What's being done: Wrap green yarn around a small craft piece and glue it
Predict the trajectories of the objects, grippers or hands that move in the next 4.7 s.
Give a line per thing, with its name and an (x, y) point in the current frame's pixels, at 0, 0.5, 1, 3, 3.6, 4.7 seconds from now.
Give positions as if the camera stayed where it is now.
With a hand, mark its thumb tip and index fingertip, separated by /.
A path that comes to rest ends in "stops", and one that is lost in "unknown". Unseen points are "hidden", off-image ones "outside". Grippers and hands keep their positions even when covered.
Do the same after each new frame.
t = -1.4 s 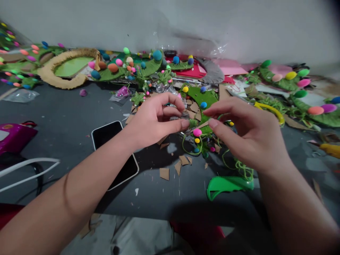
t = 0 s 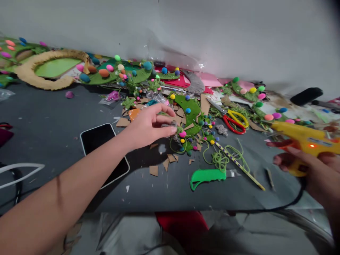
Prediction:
yellow hot glue gun: (307, 141) (227, 151) (225, 152) hidden (235, 136) (235, 136)
left hand: (178, 130)/(173, 119) (179, 136)/(175, 124) (179, 137)/(176, 124) (175, 132)/(172, 118) (172, 134)/(171, 122) (172, 134)/(171, 123)
right hand: (281, 149)/(280, 148) (214, 161)/(208, 158) (209, 163)/(204, 160) unknown

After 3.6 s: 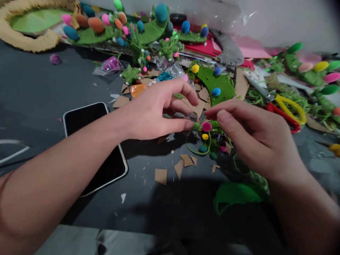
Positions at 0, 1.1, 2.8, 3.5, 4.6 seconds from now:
small cardboard star: (194, 125) (194, 125) (191, 118) stops
left hand: (195, 127)/(194, 107) (195, 127)/(195, 107) (192, 119)/(186, 101) (196, 119)/(190, 101) (193, 115)/(187, 97)
right hand: (219, 116)/(209, 119) (209, 131)/(201, 126) (279, 90)/(267, 110) (214, 138)/(196, 123) (209, 139)/(196, 121)

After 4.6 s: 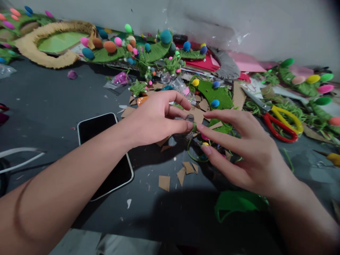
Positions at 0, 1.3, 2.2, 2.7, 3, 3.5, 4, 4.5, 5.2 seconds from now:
small cardboard star: (193, 127) (194, 126) (193, 126) (191, 122) (191, 121) (197, 125) (198, 126) (192, 119) (195, 119)
left hand: (194, 126)/(189, 110) (196, 126)/(190, 111) (196, 126)/(189, 111) (194, 122)/(184, 108) (191, 117)/(184, 107) (201, 126)/(192, 111) (202, 126)/(194, 112) (196, 115)/(185, 105) (198, 118)/(193, 106)
right hand: (209, 148)/(197, 132) (201, 151)/(199, 127) (202, 150)/(197, 128) (199, 151)/(194, 124) (198, 149)/(201, 109) (234, 121)/(235, 143) (213, 137)/(209, 118) (207, 142)/(213, 101) (220, 129)/(219, 103)

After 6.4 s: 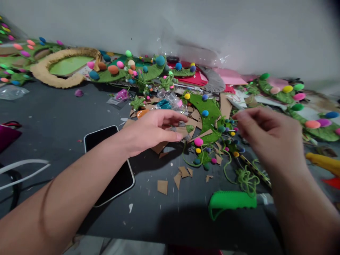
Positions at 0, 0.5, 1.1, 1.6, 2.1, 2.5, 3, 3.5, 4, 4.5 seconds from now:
small cardboard star: (184, 131) (181, 134) (174, 129) (176, 128) (185, 130) (185, 129) (188, 134) (190, 134) (189, 136) (181, 154)
green yarn strand: (189, 157) (190, 159) (193, 157) (195, 155) (201, 146) hidden hidden hidden hidden (170, 125)
left hand: (186, 139)/(190, 122) (181, 137)/(184, 126) (175, 133)/(177, 122) (178, 129)/(174, 118) (184, 133)/(186, 120) (186, 131)/(188, 117) (189, 135)/(193, 122) (190, 137)/(192, 122) (190, 141)/(194, 125) (180, 162)/(184, 144)
right hand: (235, 115)/(233, 121) (235, 122)/(238, 104) (182, 147)/(187, 144) (198, 137)/(198, 140) (202, 134)/(204, 132) (226, 119)/(228, 116) (208, 131)/(207, 125) (210, 127)/(208, 124) (215, 125)/(211, 119) (213, 127)/(211, 125)

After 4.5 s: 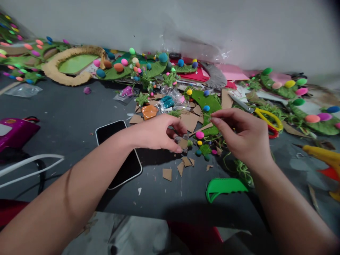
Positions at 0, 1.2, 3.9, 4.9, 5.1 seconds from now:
yellow hot glue gun: (328, 160) (328, 160) outside (216, 143) (215, 143)
small cardboard star: (183, 145) (182, 151) stops
left hand: (183, 152)/(186, 136) (195, 150)/(195, 123) (168, 108)/(168, 101) (176, 156)/(170, 144) (176, 156)/(170, 144)
right hand: (214, 119)/(212, 118) (208, 125)/(205, 119) (336, 168)/(326, 165) (210, 159)/(230, 172) (209, 159)/(229, 173)

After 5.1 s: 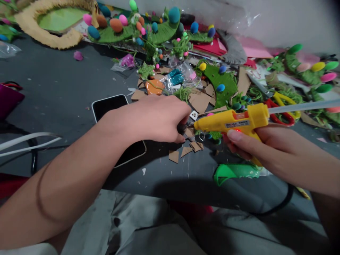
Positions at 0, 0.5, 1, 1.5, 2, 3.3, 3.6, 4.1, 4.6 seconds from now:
yellow hot glue gun: (236, 123) (236, 123) (240, 124) (243, 124) (242, 128) (237, 132) (234, 131) (233, 129) (233, 127)
right hand: (226, 141)/(242, 158) (227, 141)/(249, 157) (232, 140)/(256, 160) (234, 142)/(259, 160) (234, 144)/(263, 165) (236, 148)/(260, 169) (228, 147)/(258, 168) (228, 144)/(258, 167) (224, 142)/(262, 166)

